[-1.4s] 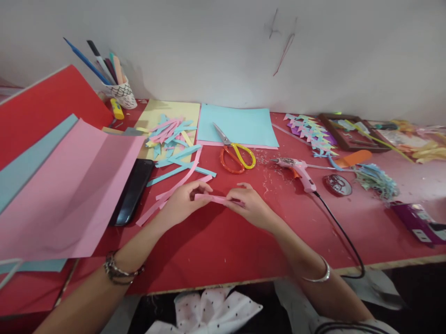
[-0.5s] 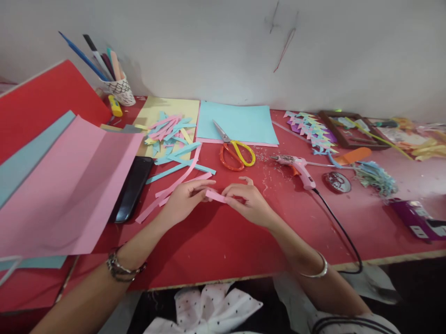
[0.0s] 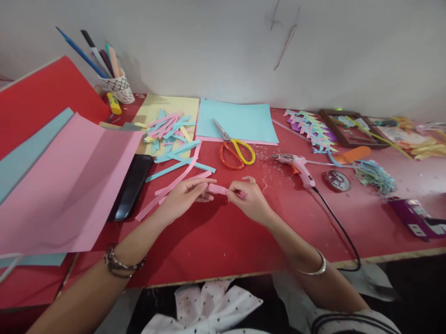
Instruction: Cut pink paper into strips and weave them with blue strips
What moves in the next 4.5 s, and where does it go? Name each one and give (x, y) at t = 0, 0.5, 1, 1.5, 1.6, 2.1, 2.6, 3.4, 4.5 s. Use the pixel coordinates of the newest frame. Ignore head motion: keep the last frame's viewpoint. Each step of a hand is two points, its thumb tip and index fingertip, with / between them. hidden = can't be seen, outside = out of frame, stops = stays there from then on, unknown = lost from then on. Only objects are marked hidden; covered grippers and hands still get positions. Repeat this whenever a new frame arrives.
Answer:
folded pink paper strip: (219, 190) (220, 192) (219, 192) (219, 190) (220, 189) (217, 179) (220, 171) (213, 209) (216, 199)
folded pink paper strip: (175, 183) (175, 183) (175, 183) (175, 183) (175, 183) (175, 183) (175, 183) (190, 166) (224, 177)
left hand: (212, 183)/(216, 183) (215, 187)/(214, 192) (212, 186)/(209, 195) (209, 186)/(207, 194) (206, 184)/(204, 193) (191, 172)/(191, 179) (183, 166)/(183, 175) (187, 170)/(183, 171) (218, 210)/(223, 208)
right hand: (226, 191)/(233, 202) (223, 193)/(227, 202) (221, 194)/(226, 201) (223, 193)/(225, 195) (224, 193)/(224, 191) (236, 184)/(236, 191) (247, 171)/(245, 183) (235, 190)/(245, 201) (221, 207)/(225, 210)

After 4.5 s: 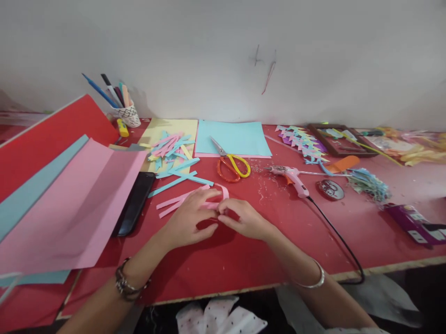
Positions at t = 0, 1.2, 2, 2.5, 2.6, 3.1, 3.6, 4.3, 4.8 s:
folded pink paper strip: (220, 189) (221, 203) (218, 198) (214, 210) (215, 208) (213, 206) (213, 204) (213, 203) (218, 204)
left hand: (215, 221)/(220, 219) (213, 214)/(211, 218) (200, 198)/(200, 203) (214, 208)/(213, 215) (214, 208)/(215, 212) (211, 207)/(215, 200) (211, 204)/(214, 200) (208, 198)/(210, 204) (208, 199)/(210, 198)
right hand: (218, 218)/(222, 221) (228, 202)/(228, 205) (236, 199)/(237, 208) (216, 210)/(218, 215) (216, 209)/(219, 219) (218, 211)/(229, 221) (219, 209)/(228, 217) (217, 205)/(223, 216) (218, 210)/(219, 212)

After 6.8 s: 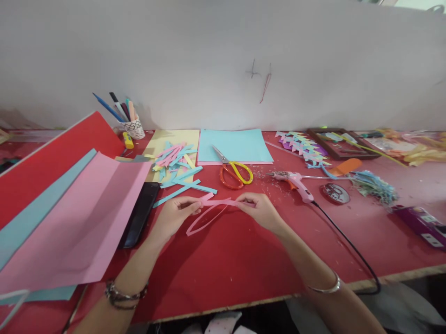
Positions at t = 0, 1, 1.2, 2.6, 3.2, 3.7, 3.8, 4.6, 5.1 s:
folded pink paper strip: (219, 202) (220, 195) (219, 195) (263, 197) (263, 189) (261, 192) (261, 191) (250, 192) (237, 193)
folded blue paper strip: (196, 186) (196, 186) (196, 186) (196, 186) (199, 181) (197, 179) (198, 180) (200, 186) (213, 201)
left hand: (203, 204)/(202, 205) (198, 198)/(193, 200) (197, 197)/(192, 201) (199, 193)/(204, 189) (195, 185)/(197, 189) (193, 184)/(197, 185) (192, 184)/(196, 187) (196, 192)/(197, 190) (215, 201)/(207, 206)
right hand: (236, 203)/(234, 208) (244, 190)/(246, 199) (245, 193)/(251, 203) (246, 204)/(244, 202) (257, 194)/(249, 196) (254, 197)/(248, 199) (254, 196)/(247, 198) (248, 196)/(253, 206) (235, 206)/(235, 203)

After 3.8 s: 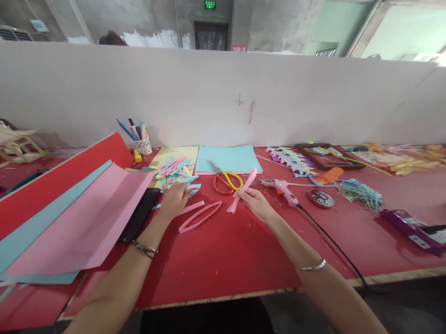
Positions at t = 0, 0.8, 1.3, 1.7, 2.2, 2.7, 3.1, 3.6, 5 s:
folded pink paper strip: (243, 189) (234, 190) (223, 191) (229, 188) (228, 189) (226, 186) (232, 191) (229, 194) (233, 193)
folded blue paper strip: (193, 186) (195, 191) (206, 204) (205, 206) (198, 192) (210, 191) (205, 202) (217, 204) (216, 201)
left hand: (186, 186)/(190, 190) (189, 192)/(190, 192) (205, 199)/(198, 205) (207, 204)/(207, 206) (195, 191)/(195, 198) (207, 199)/(201, 210) (200, 210)/(199, 220) (213, 219)/(197, 231) (200, 203)/(204, 219)
right hand: (236, 192)/(233, 197) (231, 191)/(237, 203) (221, 202)/(222, 201) (227, 195)/(230, 202) (226, 195)/(224, 201) (226, 190)/(224, 201) (230, 190)/(226, 202) (227, 192)/(227, 203) (231, 189)/(231, 201)

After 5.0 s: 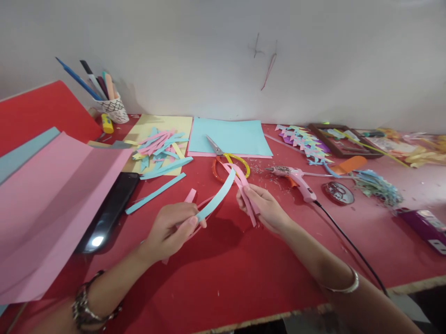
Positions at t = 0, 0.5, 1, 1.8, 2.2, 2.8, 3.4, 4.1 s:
folded pink paper strip: (244, 189) (246, 189) (246, 189) (223, 216) (221, 226) (228, 243) (225, 226) (221, 227)
folded blue paper strip: (218, 198) (213, 189) (213, 187) (211, 193) (213, 194) (215, 196) (218, 203) (216, 205)
left hand: (198, 212)/(204, 232) (190, 201)/(190, 225) (187, 196)/(185, 221) (200, 203)/(200, 199) unknown
right hand: (242, 186)/(239, 200) (245, 183)/(241, 197) (245, 184)/(242, 196) (225, 219)/(228, 236) (220, 227)/(225, 244) (213, 226)/(210, 238) (218, 217)/(218, 229) (214, 222)/(222, 237)

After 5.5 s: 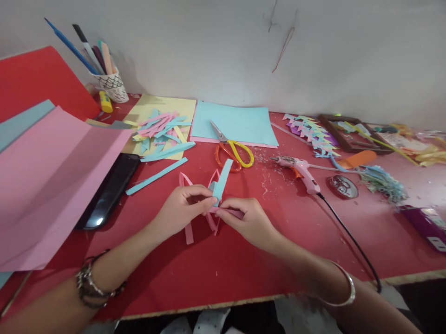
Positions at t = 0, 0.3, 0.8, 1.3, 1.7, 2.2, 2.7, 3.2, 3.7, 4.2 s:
folded pink paper strip: (211, 213) (211, 213) (211, 213) (211, 213) (211, 213) (211, 213) (211, 213) (211, 213) (217, 196) (230, 200)
folded pink paper strip: (231, 213) (232, 213) (234, 215) (233, 218) (235, 216) (230, 211) (227, 215) (226, 203) (221, 207) (228, 204)
folded blue paper strip: (221, 184) (221, 177) (216, 184) (203, 174) (219, 180) (224, 186) (232, 179) (216, 171) (216, 162) (211, 169)
left hand: (218, 200)/(215, 211) (217, 198)/(215, 208) (221, 205)/(219, 211) (213, 191)/(207, 200) (216, 196)/(212, 201) (220, 205)/(213, 223) (220, 203)/(213, 217) (206, 185)/(206, 191) (197, 177)/(201, 171) (203, 182)/(206, 168)
right hand: (215, 211)/(215, 224) (215, 209)/(214, 222) (217, 213)/(218, 226) (211, 218)/(215, 229) (215, 214)/(218, 226) (220, 207)/(225, 221) (223, 204)/(225, 212) (232, 192)/(231, 197) (212, 185)/(220, 180) (230, 183)/(227, 184)

